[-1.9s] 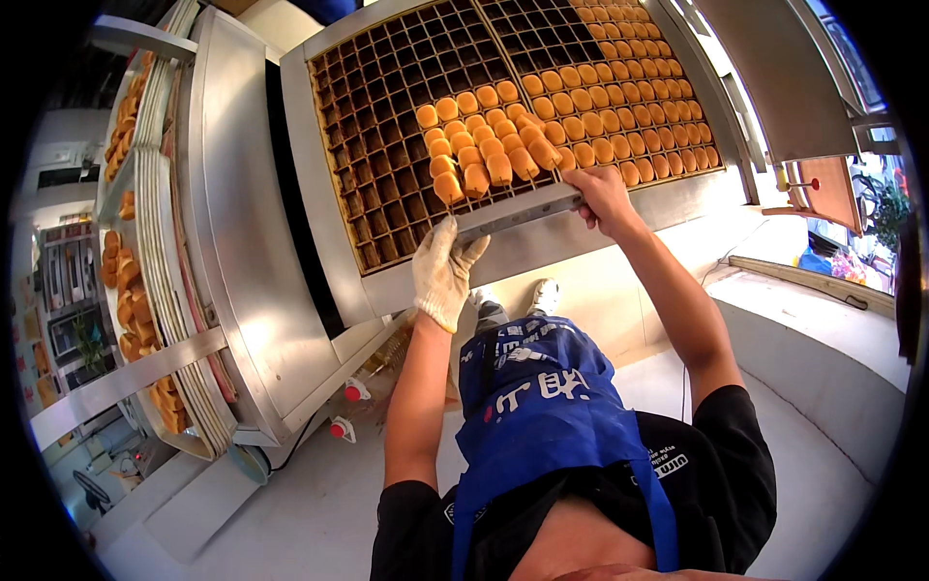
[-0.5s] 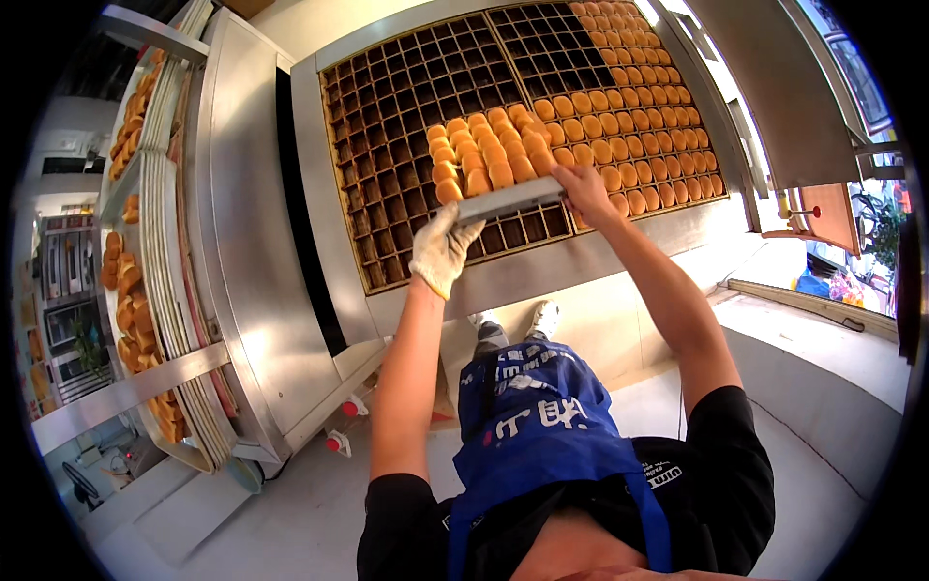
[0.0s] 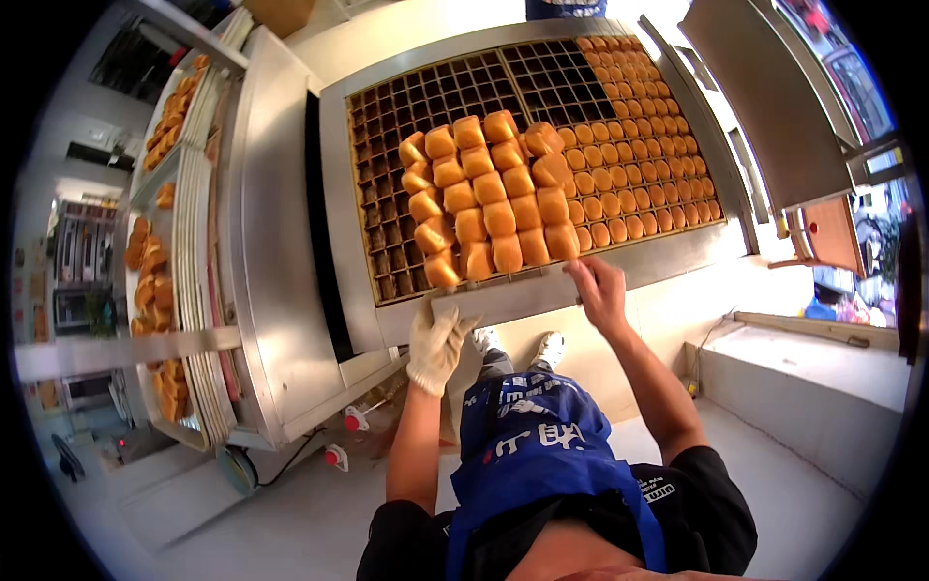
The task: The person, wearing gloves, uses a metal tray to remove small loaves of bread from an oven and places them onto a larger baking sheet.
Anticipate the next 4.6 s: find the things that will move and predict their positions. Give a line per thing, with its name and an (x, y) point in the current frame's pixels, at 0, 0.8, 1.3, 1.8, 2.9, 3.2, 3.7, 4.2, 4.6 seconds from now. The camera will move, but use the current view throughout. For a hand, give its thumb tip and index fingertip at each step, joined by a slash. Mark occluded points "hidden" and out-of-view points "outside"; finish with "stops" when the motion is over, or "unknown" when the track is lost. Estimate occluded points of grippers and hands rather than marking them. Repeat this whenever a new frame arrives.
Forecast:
metal bar with long prongs: (505, 295) (223, 516) (73, 386) (58, 344) (452, 459) (525, 277) (523, 245) (531, 253) (506, 393)
batch of small golden loaves: (486, 199) (202, 381) (139, 295) (152, 309) stops
single small golden loaf: hidden (529, 146) (529, 146) (529, 146) (529, 146) (529, 146) (529, 146) (532, 132) (435, 147)
left hand: (454, 307)/(450, 287) (200, 536)/(201, 516) (68, 416)/(73, 397) unknown
right hand: (573, 263)/(568, 274) (225, 479)/(245, 479) (55, 346)/(73, 360) unknown

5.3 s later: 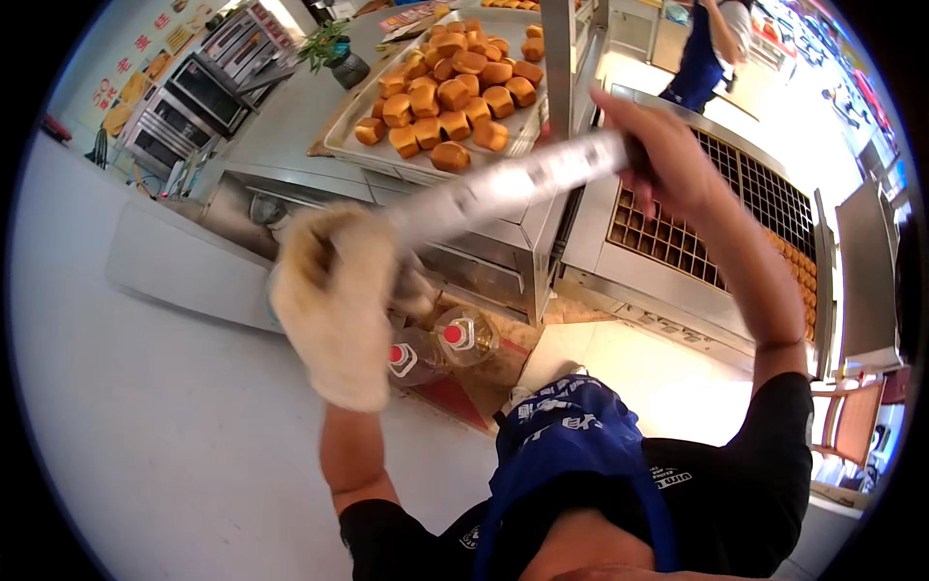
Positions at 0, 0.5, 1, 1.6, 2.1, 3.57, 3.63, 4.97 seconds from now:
metal bar with long prongs: (501, 186) (406, 31) (409, 10) (752, 365) (743, 390) (781, 272) (785, 272) (730, 463)
large metal baking sheet: (443, 94) (443, 94) (443, 94) (448, 98) (430, 99) (269, 170) (268, 170) (338, 125)
batch of small golden loaves: (443, 87) (443, 87) (443, 87) (442, 95) (421, 102) (257, 173) (257, 173) (342, 130)
single small golden loaf: (450, 157) (450, 157) (450, 157) (441, 161) (403, 173) (281, 257) (282, 248) hidden
left hand: (378, 222)/(369, 215) (269, 59)/(304, 100) (265, 63)/(311, 112) (402, 143)/(398, 167) (362, 171)/(357, 178) (234, 272)/(243, 257) (236, 266)/(243, 253) (320, 249)/(317, 251)
right hand: (591, 90)/(598, 153) outside outside (813, 312)/(808, 306) (799, 372)/(790, 382) (807, 281)/(808, 271) (809, 283)/(811, 272) (756, 488)/(748, 486)

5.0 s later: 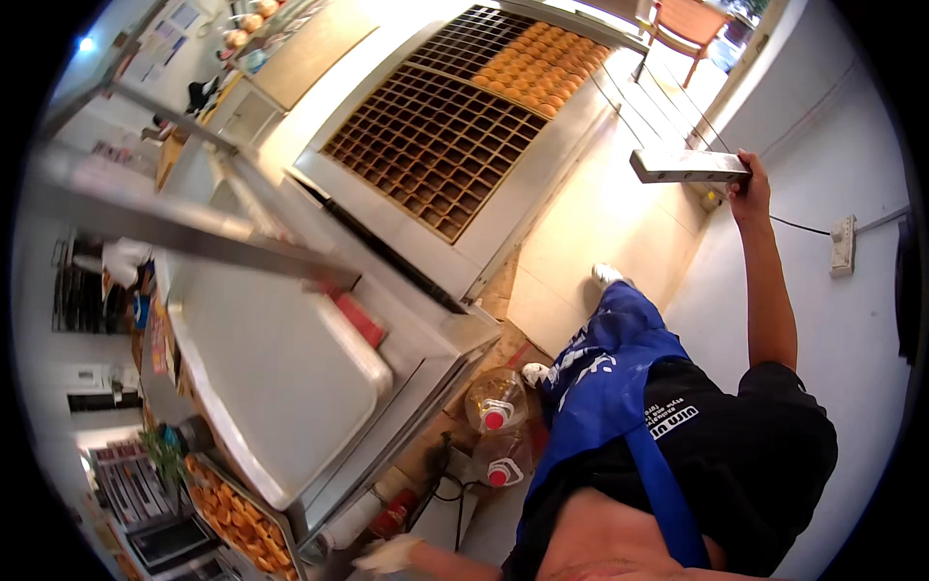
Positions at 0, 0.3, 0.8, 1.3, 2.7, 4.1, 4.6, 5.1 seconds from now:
metal bar with long prongs: (690, 166) (632, 143) (612, 104) (603, 99) (570, 93) (561, 101) (533, 82) (536, 88)
batch of small golden loaves: (523, 80) (523, 80) (523, 80) (523, 80) (501, 70) (496, 77) stops
left hand: (365, 550)/(366, 553) (561, 260)/(563, 257) (585, 116)/(590, 119) (579, 109)/(584, 114) (539, 102)/(545, 105) (542, 113)/(540, 114) (504, 86)/(511, 91) (513, 96)/(515, 101)
right hand: (721, 140)/(717, 148) (665, 102)/(661, 112) (618, 78)/(622, 89) (605, 75)/(610, 85) (577, 71)/(582, 82) (563, 75)/(566, 87) (539, 60)/(549, 71) (542, 65)/(546, 78)

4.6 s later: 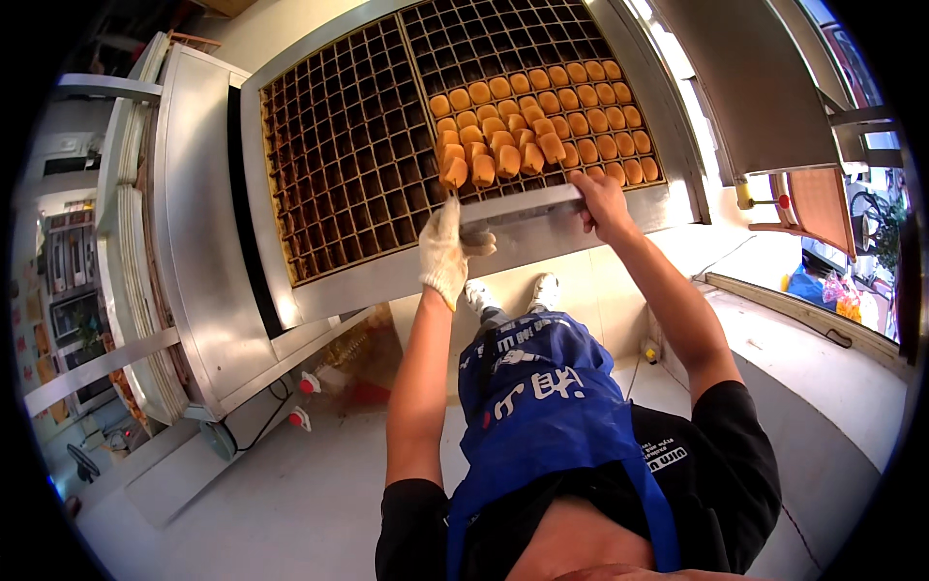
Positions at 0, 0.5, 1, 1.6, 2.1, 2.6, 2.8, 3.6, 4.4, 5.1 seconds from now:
metal bar with long prongs: (515, 206) (517, 212) (505, 169) (509, 183) (413, 370) (218, 489) (173, 452) (65, 384) (127, 479) (584, 364)
batch of small golden loaves: (496, 135) (496, 137) (494, 123) (495, 121) (362, 206) (188, 400) (157, 359) (123, 324) stops
left hand: (452, 200)/(466, 205) (461, 214)/(468, 213) (437, 163)/(454, 167) (449, 183)/(460, 183) (347, 404)/(353, 378) (213, 513)/(217, 498) (163, 466)/(166, 454) (63, 409)/(73, 402) (146, 504)/(135, 483) (543, 401)/(522, 366)
right hand: (572, 170)/(571, 192) (570, 179)/(562, 195) (559, 136)/(557, 155) (567, 147)/(557, 163) (485, 293)/(478, 307) (208, 453)/(213, 442) (164, 434)/(170, 424) (45, 356)/(54, 358) (79, 453)/(86, 439) (664, 321)/(648, 322)

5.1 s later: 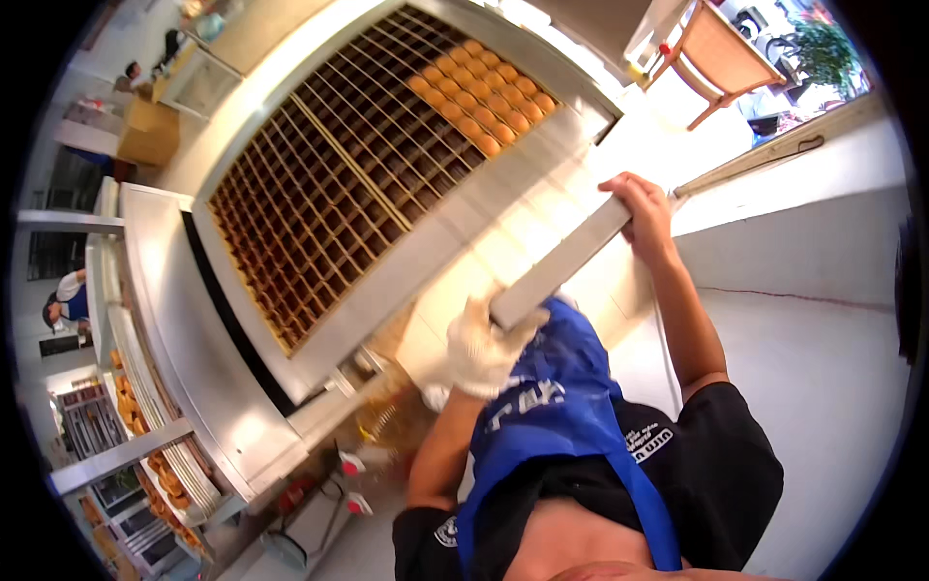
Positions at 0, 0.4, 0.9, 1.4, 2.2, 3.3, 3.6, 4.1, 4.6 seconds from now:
metal bar with long prongs: (563, 261) (617, 184) (596, 165) (596, 195) (573, 138) (601, 176) (583, 158) (545, 136) (588, 190)
left hand: (543, 317)/(500, 290) (604, 207)/(582, 208) (581, 185)/(564, 188) (579, 215)/(566, 210) (534, 149)/(529, 157) (575, 202)/(563, 194) (553, 182)/(546, 176) (501, 167)/(507, 163) (557, 215)/(545, 200)
right hand: (614, 183)/(602, 196) (649, 129)/(648, 146) (623, 114)/(625, 130) (621, 147)/(622, 160) (602, 101)/(607, 120) (626, 123)/(628, 142) (611, 107)/(617, 127) (574, 90)/(583, 111) (626, 145)/(624, 158)

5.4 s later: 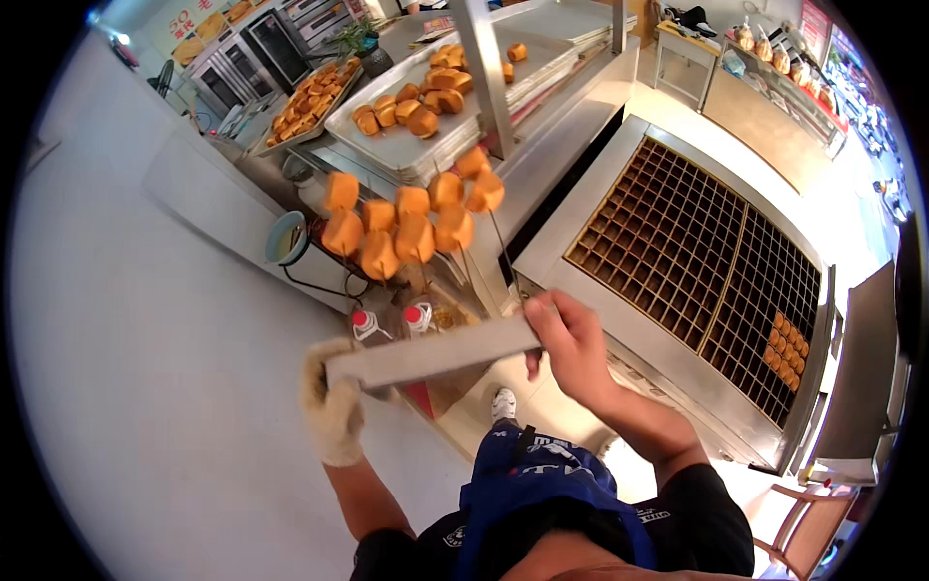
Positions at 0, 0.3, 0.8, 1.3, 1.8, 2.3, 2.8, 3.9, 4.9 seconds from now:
metal bar with long prongs: (436, 352) (374, 128) (333, 13) (301, 14) (658, 415) (767, 442) (769, 431) (781, 411) (791, 383)
batch of small golden loaves: (411, 215) (406, 102) (390, 110) (406, 116) (406, 116) hidden hidden hidden hidden
left hand: (353, 375)/(350, 344) (303, 132)/(323, 131) (276, 24)/(286, 44) (234, 54)/(257, 55) (602, 435)/(606, 388) (758, 430)/(753, 418) (762, 415)/(756, 408) (773, 390)/(767, 390) (782, 360)/(781, 366)
right hand: (535, 304)/(528, 319) (448, 98)/(448, 124) outside outside (721, 410)/(711, 408) (792, 452)/(782, 455) (792, 438)/(782, 442) (800, 418)/(790, 426) (808, 389)/(798, 398)

